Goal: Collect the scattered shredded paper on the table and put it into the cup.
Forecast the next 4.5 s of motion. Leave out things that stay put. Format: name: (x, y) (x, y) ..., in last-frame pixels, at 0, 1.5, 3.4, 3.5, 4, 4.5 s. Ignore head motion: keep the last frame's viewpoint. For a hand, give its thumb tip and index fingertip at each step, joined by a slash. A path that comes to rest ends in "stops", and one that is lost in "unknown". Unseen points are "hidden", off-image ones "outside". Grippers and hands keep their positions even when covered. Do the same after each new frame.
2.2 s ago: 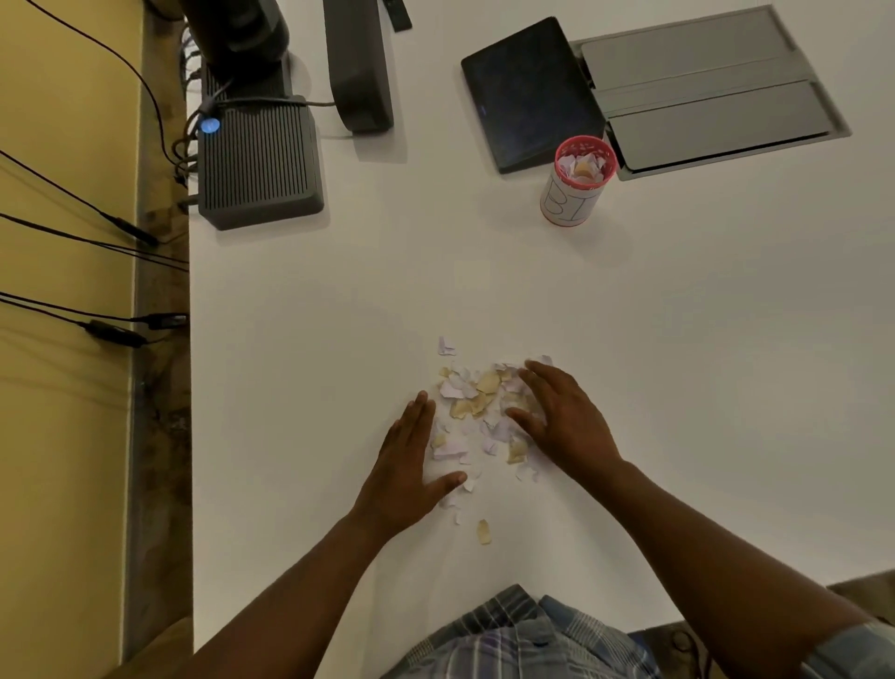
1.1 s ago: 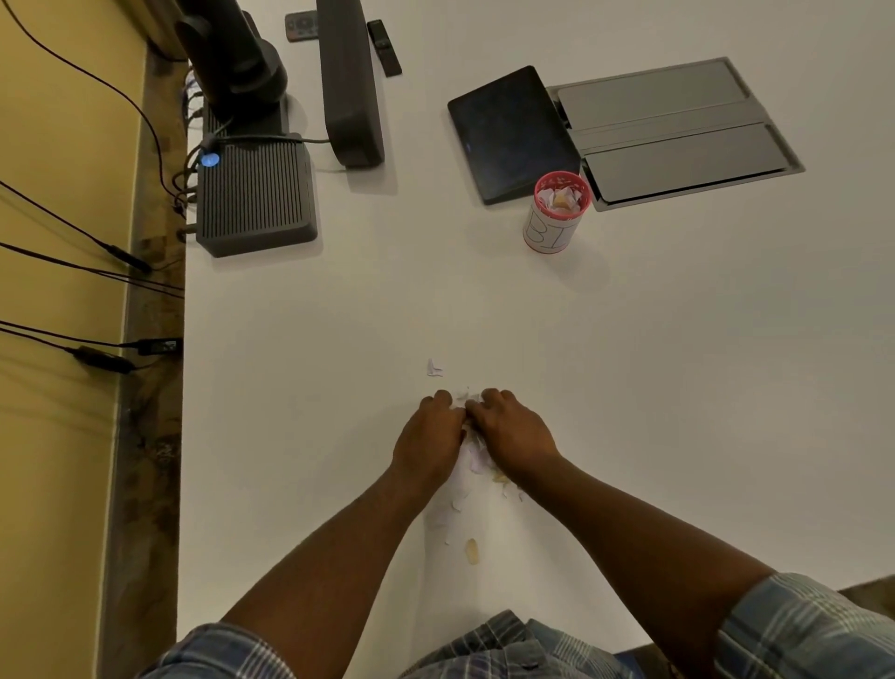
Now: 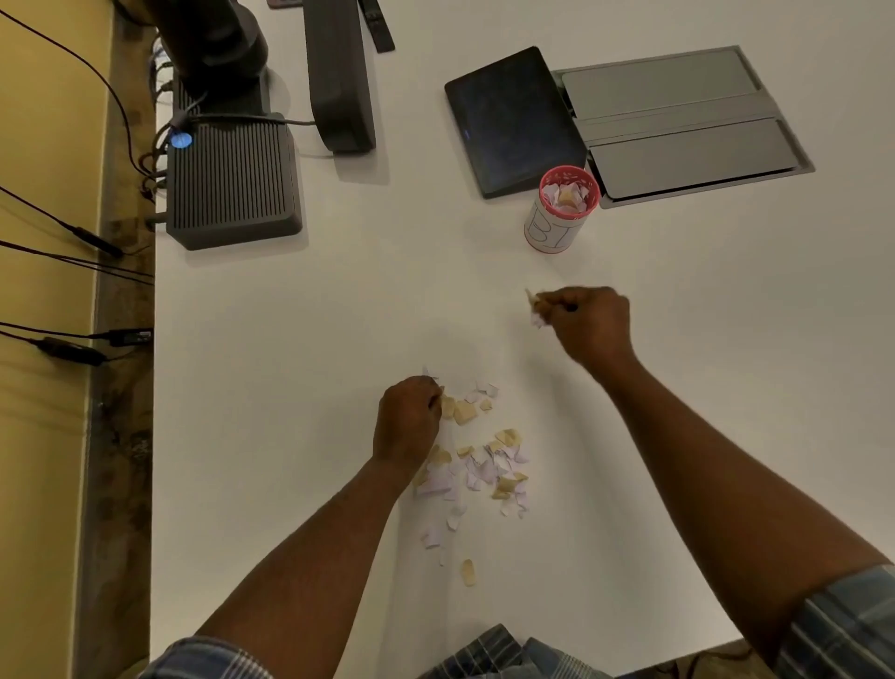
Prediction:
left hand: (438, 397)/(439, 403) (431, 397)/(438, 400) (584, 195)/(580, 178) (589, 193)/(585, 166) (441, 369)/(444, 350) (440, 557)/(405, 493)
right hand: (546, 307)/(537, 309) (543, 204)/(546, 201) (519, 378)/(546, 335) (520, 378)/(546, 336) (533, 373)/(542, 339) (503, 522)/(549, 435)

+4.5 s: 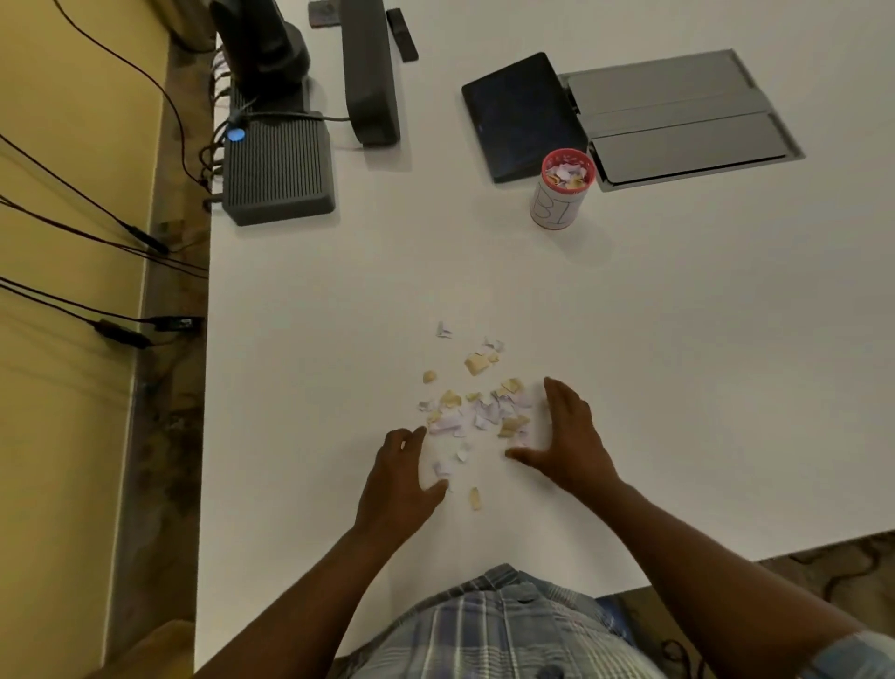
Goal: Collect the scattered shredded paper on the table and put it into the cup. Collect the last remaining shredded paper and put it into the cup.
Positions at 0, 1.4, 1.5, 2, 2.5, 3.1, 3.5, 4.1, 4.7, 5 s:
shredded paper scraps: (480, 409) (475, 401) (474, 401) (476, 377) stops
left hand: (449, 478)/(420, 425) (468, 410)/(462, 402) (458, 410)/(458, 418) (436, 372)/(441, 368) (428, 330)/(433, 337) (426, 335)/(428, 342) (428, 338)/(430, 341) (427, 342)/(430, 347) (521, 222)/(521, 221) (574, 137)/(570, 144)
right hand: (507, 452)/(549, 380) (494, 418)/(490, 406) (498, 414)/(492, 408) (513, 364)/(506, 361) (565, 207)/(565, 209) (552, 170)/(571, 156) (551, 179)/(551, 176) (550, 202)/(558, 180) (539, 339)/(564, 306) (534, 341)/(564, 306)

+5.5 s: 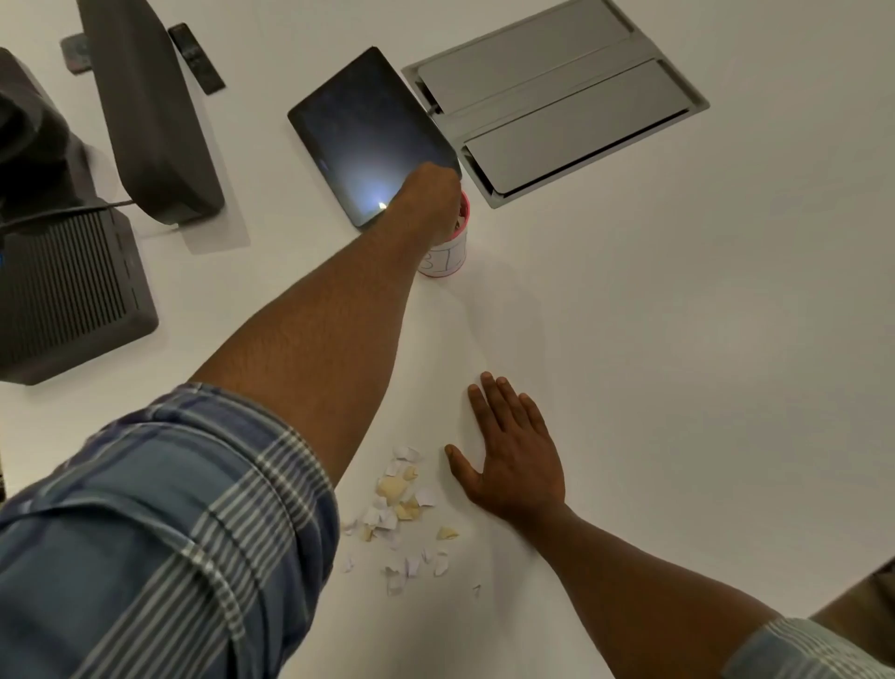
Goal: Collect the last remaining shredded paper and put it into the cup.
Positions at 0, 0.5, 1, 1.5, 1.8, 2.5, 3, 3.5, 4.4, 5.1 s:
shredded paper scraps: (393, 510) (393, 510) (393, 510) (381, 526) (390, 548) (386, 580) (394, 577) stops
left hand: (450, 221)/(441, 196) (397, 246)/(409, 204) (333, 470)/(334, 417) (368, 529)/(356, 485) (345, 555)/(356, 534) (324, 557)/(329, 548) (329, 488)/(327, 480) (335, 460)/(332, 452) (354, 412)/(352, 403) (416, 206)/(415, 204)
right hand: (452, 443)/(478, 381) (455, 445)/(480, 384) (452, 443)/(458, 400) (392, 529)/(385, 485) (421, 539)/(409, 520) (448, 495)/(440, 489) (431, 365)/(431, 357) (419, 193)/(437, 194) (426, 224)/(427, 214) (439, 411)/(459, 360)

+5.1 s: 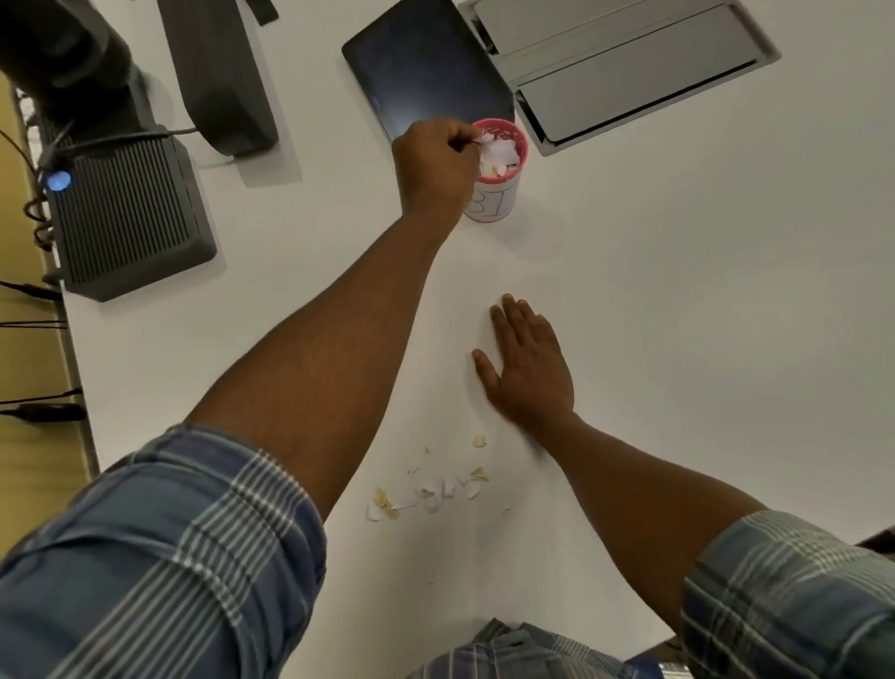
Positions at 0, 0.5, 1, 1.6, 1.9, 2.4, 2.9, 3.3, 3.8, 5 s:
shredded paper scraps: (432, 494) (432, 494) (432, 494) (432, 494) (432, 494) (432, 493) (427, 482) (424, 492) hidden (491, 154)
right hand: (481, 349)/(502, 303) (476, 350)/(499, 301) (478, 354)/(499, 304) (501, 401)/(509, 362) (487, 558)/(528, 468) (455, 527)/(494, 437) (439, 479)/(459, 419) (444, 500)/(437, 488) (461, 470)/(452, 474) (502, 141)/(507, 144)

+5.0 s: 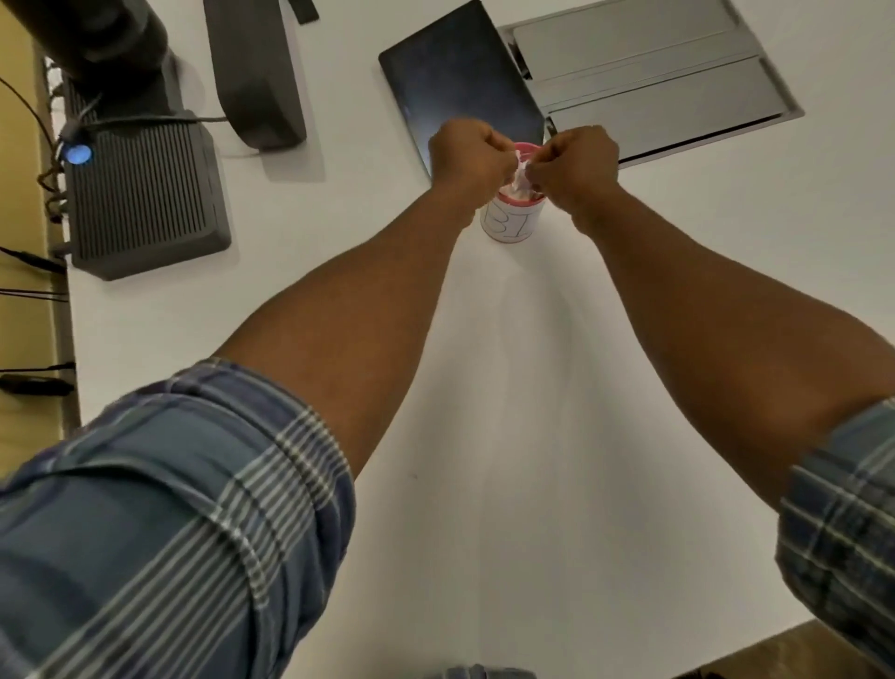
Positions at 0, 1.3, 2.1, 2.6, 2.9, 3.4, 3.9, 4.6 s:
left hand: (509, 166)/(513, 160) (406, 373)/(417, 357) (390, 488)/(404, 489) (371, 503)/(376, 494) (407, 483)/(407, 469) (351, 482)/(363, 486) (444, 313)/(454, 318) (510, 137)/(514, 130)
right hand: (533, 165)/(537, 168) (491, 353)/(482, 342) (486, 499)/(473, 491) (496, 488)/(484, 495) (506, 487)/(489, 496) (522, 486)/(518, 488) (536, 276)/(533, 281) (531, 127)/(532, 126)

